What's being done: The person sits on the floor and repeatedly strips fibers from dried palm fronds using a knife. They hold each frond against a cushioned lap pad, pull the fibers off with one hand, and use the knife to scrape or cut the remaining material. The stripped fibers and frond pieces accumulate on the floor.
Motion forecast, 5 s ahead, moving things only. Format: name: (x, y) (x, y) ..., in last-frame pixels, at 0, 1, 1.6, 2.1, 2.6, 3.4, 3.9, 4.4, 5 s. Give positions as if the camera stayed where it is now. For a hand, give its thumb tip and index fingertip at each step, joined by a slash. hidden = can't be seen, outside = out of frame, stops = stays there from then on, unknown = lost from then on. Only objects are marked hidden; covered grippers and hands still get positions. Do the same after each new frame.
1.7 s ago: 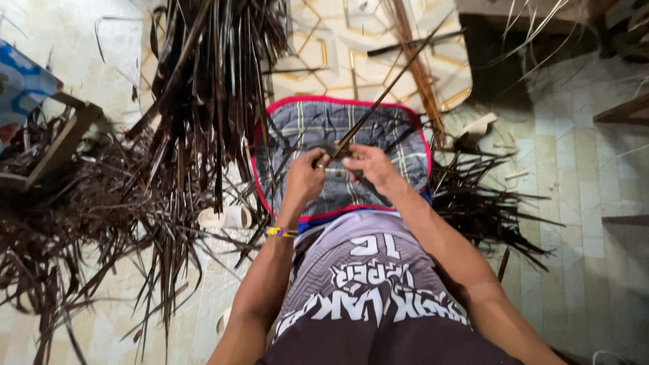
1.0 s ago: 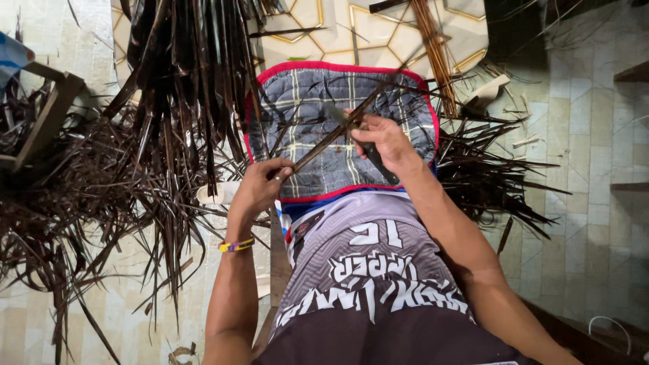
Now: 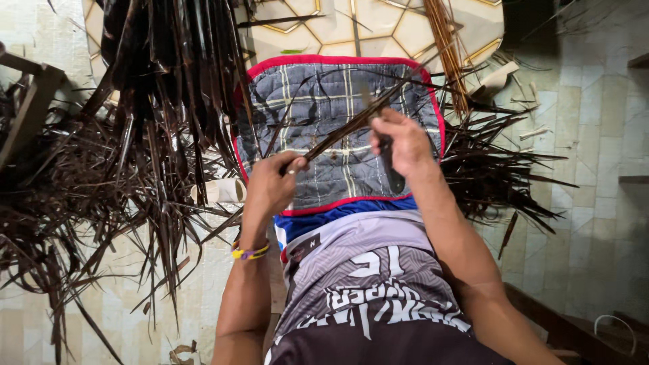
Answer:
black-handled knife: (383, 142) (378, 145) (378, 146) (354, 168) (360, 177) (362, 169) (358, 169) (367, 160) (376, 153)
thin palm frond midrib: (371, 109) (419, 84) (381, 106) (386, 81) (407, 99) (403, 87) (407, 94) (387, 106) (367, 118)
left hand: (305, 164)/(312, 168) (343, 134)/(345, 127) (263, 143)/(269, 137) (329, 149)/(333, 162) (339, 162)/(337, 176) (338, 146)/(344, 155) (332, 153)/(340, 161) (320, 171)/(330, 170) (284, 181)/(293, 190)
right hand: (371, 122)/(376, 113) (375, 125)/(378, 119) (371, 126)/(374, 118) (343, 163)/(340, 136) (351, 173)/(340, 149) (352, 155)/(339, 134) (345, 157)/(338, 139) (357, 146)/(358, 134) (367, 131)/(369, 119)

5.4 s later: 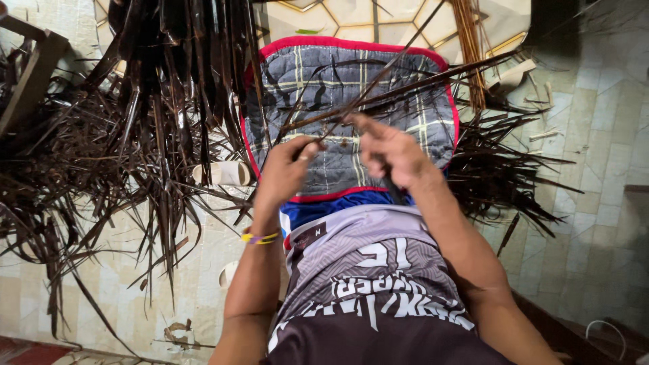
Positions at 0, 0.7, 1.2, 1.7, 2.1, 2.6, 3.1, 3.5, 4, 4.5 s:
black-handled knife: (379, 162) (364, 161) (364, 162) (366, 164) (383, 150) (378, 152) (389, 154) (412, 137) (393, 131) (411, 133)
thin palm frond midrib: (380, 78) (444, 76) (430, 88) (439, 86) (409, 95) (423, 89) (405, 94) (378, 108) (409, 84) (350, 114)
left hand: (318, 147)/(325, 147) (341, 135)/(347, 146) (349, 142)/(349, 153) (336, 151)/(338, 158) (322, 158)/(326, 159) (346, 135)/(350, 134) (329, 150)/(334, 148) (286, 155)/(290, 151) (348, 124)/(351, 115) (233, 138)/(235, 138)
right hand: (363, 133)/(356, 115) (356, 153)/(342, 128) (354, 156)/(343, 135) (359, 160)/(344, 133) (377, 142)/(366, 117) (371, 140)/(362, 119) (385, 129)/(368, 111) (410, 106)/(396, 89) (390, 111)/(380, 95) (420, 92)/(412, 80)

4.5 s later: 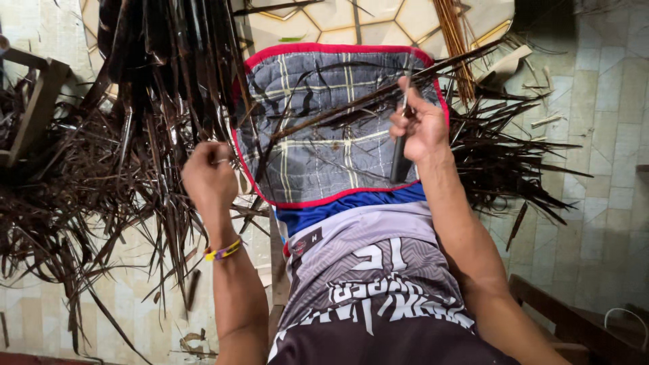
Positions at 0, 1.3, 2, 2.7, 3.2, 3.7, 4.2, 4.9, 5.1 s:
black-handled knife: (403, 132) (405, 126) (415, 107) (350, 161) (366, 161) (369, 160) (379, 138) (396, 132) (387, 129)
thin palm frond midrib: (340, 118) (350, 113) (323, 144) (381, 96) (367, 106) (364, 115) (341, 124) (344, 124) (348, 118)
left hand: (226, 150)/(228, 151) (285, 150)/(290, 158) (282, 173)/(289, 169) (320, 156)/(325, 153) (330, 147)/(331, 147) (328, 148)/(328, 150) (303, 158)/(305, 153) (298, 153)/(301, 156) (310, 149)/(314, 145)
right hand: (408, 91)/(400, 79) (414, 89)/(400, 70) (422, 86)/(415, 73) (338, 151)/(326, 132) (355, 134)/(337, 114) (357, 141)/(342, 124) (372, 118)/(362, 102) (394, 110)/(379, 93) (384, 111)/(371, 94)

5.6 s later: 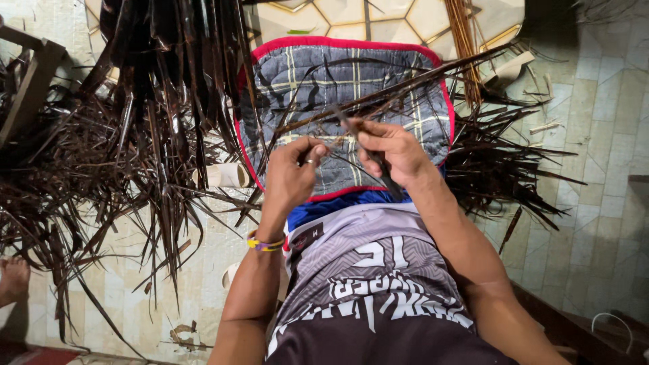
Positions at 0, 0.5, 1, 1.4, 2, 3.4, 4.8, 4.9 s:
black-handled knife: (369, 152) (393, 125) (383, 148) (387, 152) (394, 153) (385, 167) (355, 146) (360, 140)
thin palm frond midrib: (350, 132) (351, 117) (352, 122) (339, 123) (345, 119) hidden (385, 83) (381, 92)
left hand: (323, 151)/(329, 155) (307, 157)/(306, 156) (327, 144)/(330, 148) (310, 153)/(312, 151) (314, 145)/(314, 149) (204, 101)/(202, 97) (314, 145)/(323, 143) (312, 148)/(320, 148)
right hand: (361, 137)/(353, 119) (393, 108)/(384, 91) (378, 119)/(368, 104) (375, 118)/(359, 96) (387, 110)/(370, 96) (368, 135)/(357, 129) (352, 133)/(342, 122) (357, 128)/(349, 116)

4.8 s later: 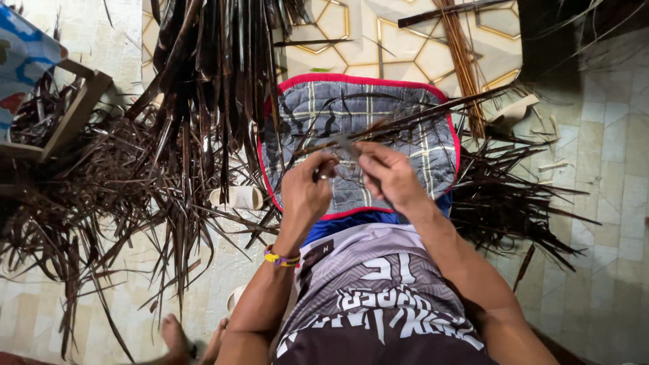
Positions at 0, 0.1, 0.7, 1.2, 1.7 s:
black-handled knife: (367, 168) (372, 164) (408, 159) (369, 170) (412, 164)
thin palm frond midrib: (396, 114) (392, 122) (371, 149) (419, 120) (383, 134)
left hand: (330, 165)/(338, 164) (328, 168)/(335, 168) (317, 186)/(323, 183) (329, 164)/(335, 161) (322, 175)/(330, 172)
right hand: (364, 157)/(356, 147) (370, 153)/(362, 142) (407, 128)/(404, 113) (362, 156)/(353, 139) (410, 132)/(401, 114)

